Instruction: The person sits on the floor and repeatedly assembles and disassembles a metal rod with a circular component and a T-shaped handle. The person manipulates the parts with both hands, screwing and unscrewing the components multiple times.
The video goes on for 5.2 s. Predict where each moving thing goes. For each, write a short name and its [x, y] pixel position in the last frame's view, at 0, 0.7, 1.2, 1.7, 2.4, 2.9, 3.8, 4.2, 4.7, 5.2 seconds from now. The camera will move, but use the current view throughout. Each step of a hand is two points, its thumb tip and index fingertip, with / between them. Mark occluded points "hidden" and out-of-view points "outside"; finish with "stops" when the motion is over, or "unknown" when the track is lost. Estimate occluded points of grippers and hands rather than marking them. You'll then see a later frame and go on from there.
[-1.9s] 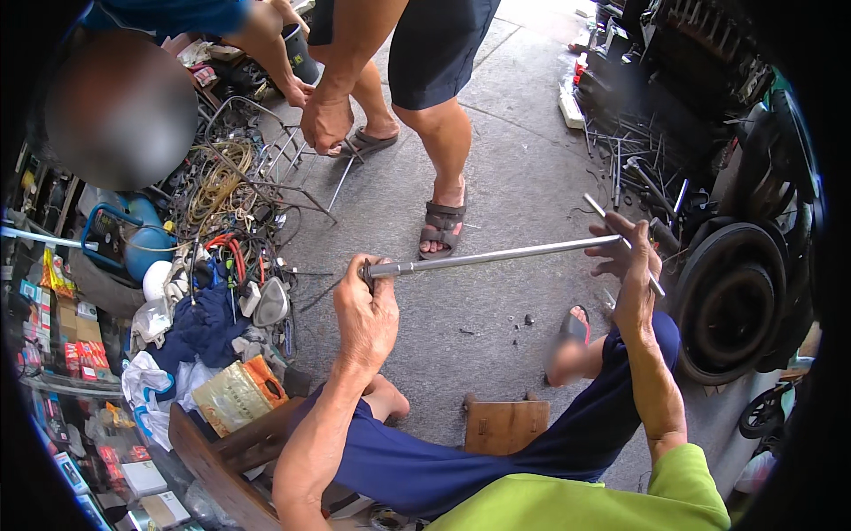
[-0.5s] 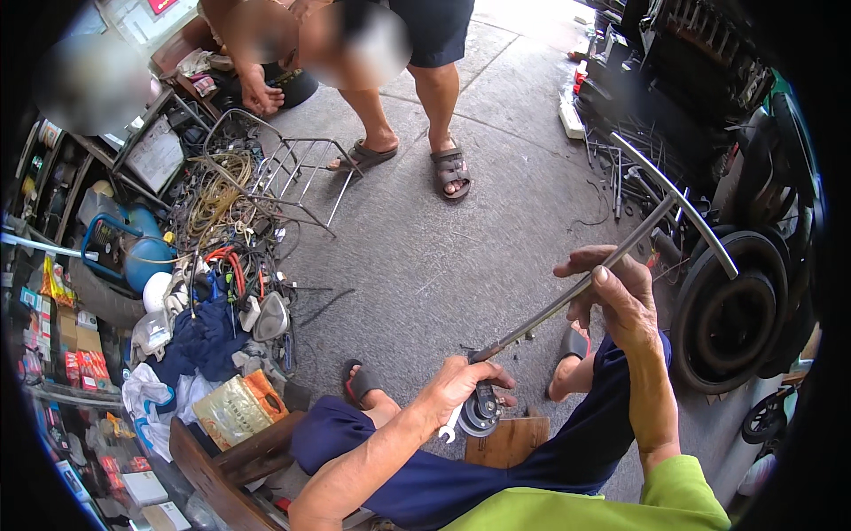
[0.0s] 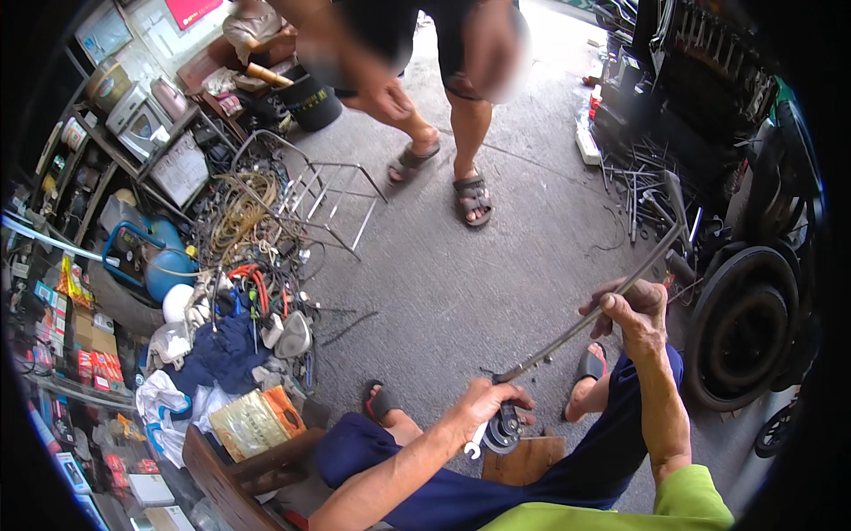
T-handle socket wrench: [594, 312] [599, 300] [612, 298] [616, 304] [609, 326] [616, 342] [609, 378] [607, 356] [532, 363] [512, 355]
round black horn with bracket: [503, 427] [499, 428] [504, 434] [505, 424] [502, 420] [503, 427] [488, 454] [480, 423] hidden hidden
small open-end spanner: [476, 441] [470, 436] [474, 439] [481, 437] [478, 430] [479, 434] [464, 459] [462, 442] hidden hidden
left hand: [519, 389]/[529, 400] [514, 394]/[527, 406] [526, 404]/[537, 421] [521, 397]/[533, 401] [516, 399]/[529, 402] [522, 405]/[534, 412] [508, 435]/[516, 442] [490, 407]/[504, 407] [426, 357]/[428, 354] [399, 331]/[411, 321]
right hand: [604, 297]/[596, 297] [594, 309]/[580, 297] [597, 316]/[589, 310] [615, 319]/[594, 300] [691, 263]/[622, 298] [707, 270]/[658, 291] [675, 299]/[650, 340] [672, 317]/[631, 317] [618, 343]/[600, 351] [608, 347]/[597, 349]

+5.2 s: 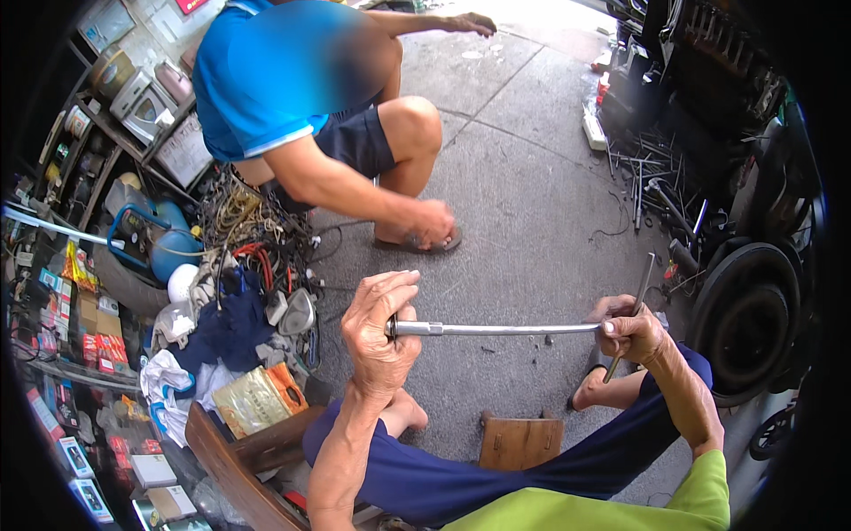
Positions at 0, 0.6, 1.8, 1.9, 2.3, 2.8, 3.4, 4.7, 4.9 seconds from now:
T-handle socket wrench: [512, 329] [509, 319] [516, 318] [517, 318] [514, 327] [520, 324] [567, 329] [621, 298] [596, 309]
round black horn with bracket: hidden hidden hidden hidden hidden hidden [440, 365] [462, 385] [445, 378]
left hand: [401, 299]/[413, 289] [394, 284]/[402, 271] [411, 310]/[419, 306] [409, 308]/[419, 303] [403, 302]/[413, 289] [408, 300]/[418, 288] [452, 342]/[464, 338] [477, 348]/[479, 359] [462, 339]/[460, 353]
right hand: [607, 325]/[597, 327] [609, 316]/[588, 317] [592, 333]/[607, 284] [604, 323]/[604, 294] [629, 266]/[590, 339] [631, 288]/[592, 312] [670, 269]/[616, 305] [664, 258]/[659, 254] [626, 281]/[625, 292]

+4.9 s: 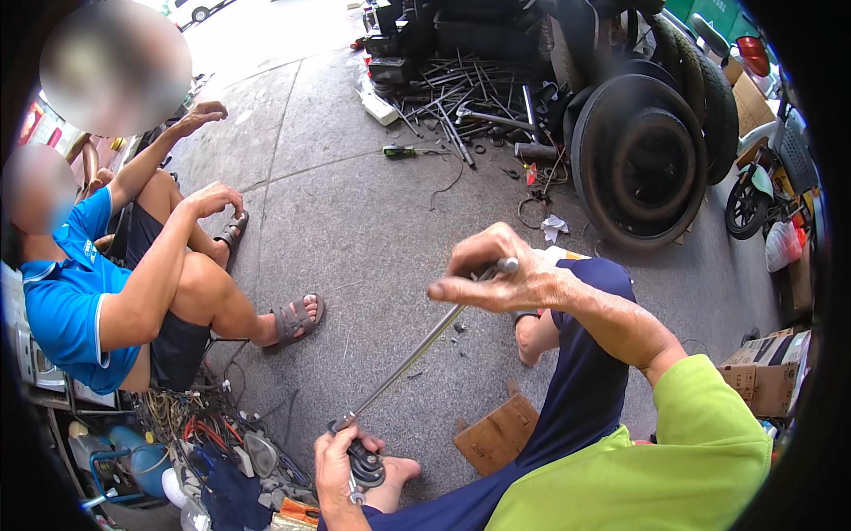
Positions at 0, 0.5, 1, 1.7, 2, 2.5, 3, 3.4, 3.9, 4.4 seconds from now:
T-handle socket wrench: [425, 345] [411, 363] [399, 381] [406, 381] [409, 379] [407, 376] [394, 364] [395, 326] [391, 309] [384, 324]
round black horn with bracket: [364, 465] [340, 475] [347, 477] [353, 474] [357, 471] [355, 470] [351, 475] [366, 449] [380, 449] [358, 459]
small open-end spanner: [354, 489] [333, 500] hidden hidden hidden hidden hidden [369, 475] [368, 474] [352, 484]
left hand: [352, 426]/[361, 436] [331, 437]/[341, 444] [339, 437]/[348, 439] [349, 431]/[354, 439] [349, 430]/[356, 437] [346, 429]/[356, 436] [331, 424]/[339, 429] [343, 409]/[361, 425] [364, 411]/[371, 416] [344, 426]/[354, 425]
right hand: [436, 297]/[452, 295] [451, 342]/[444, 333] [471, 344]/[447, 339] [473, 348]/[454, 340] [475, 341]/[458, 332] [464, 341]/[459, 330] [456, 275]/[480, 296] [480, 200]/[444, 220] [455, 194]/[424, 168] [434, 228]/[425, 211]

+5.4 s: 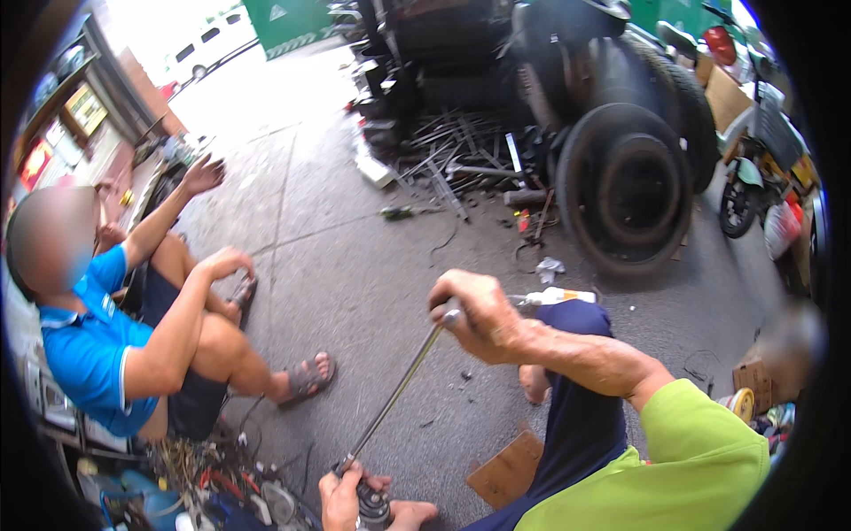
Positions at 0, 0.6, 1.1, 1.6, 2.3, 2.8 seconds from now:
T-handle socket wrench: [399, 388] [407, 383] [406, 392] [410, 389] [407, 404] [395, 399]
round black horn with bracket: [372, 507] [374, 493] [376, 499] [379, 498] [379, 492] hidden
left hand: [358, 462]/[368, 471] [364, 454]/[374, 465] [370, 458]/[380, 470] [375, 460]/[377, 466] [366, 454]/[379, 463] [341, 459]/[351, 473]
right hand: [432, 315]/[438, 302] [434, 318]/[445, 305] [441, 316]/[449, 308] [446, 307]/[454, 309] [439, 333]/[469, 329] [447, 367]/[443, 350]

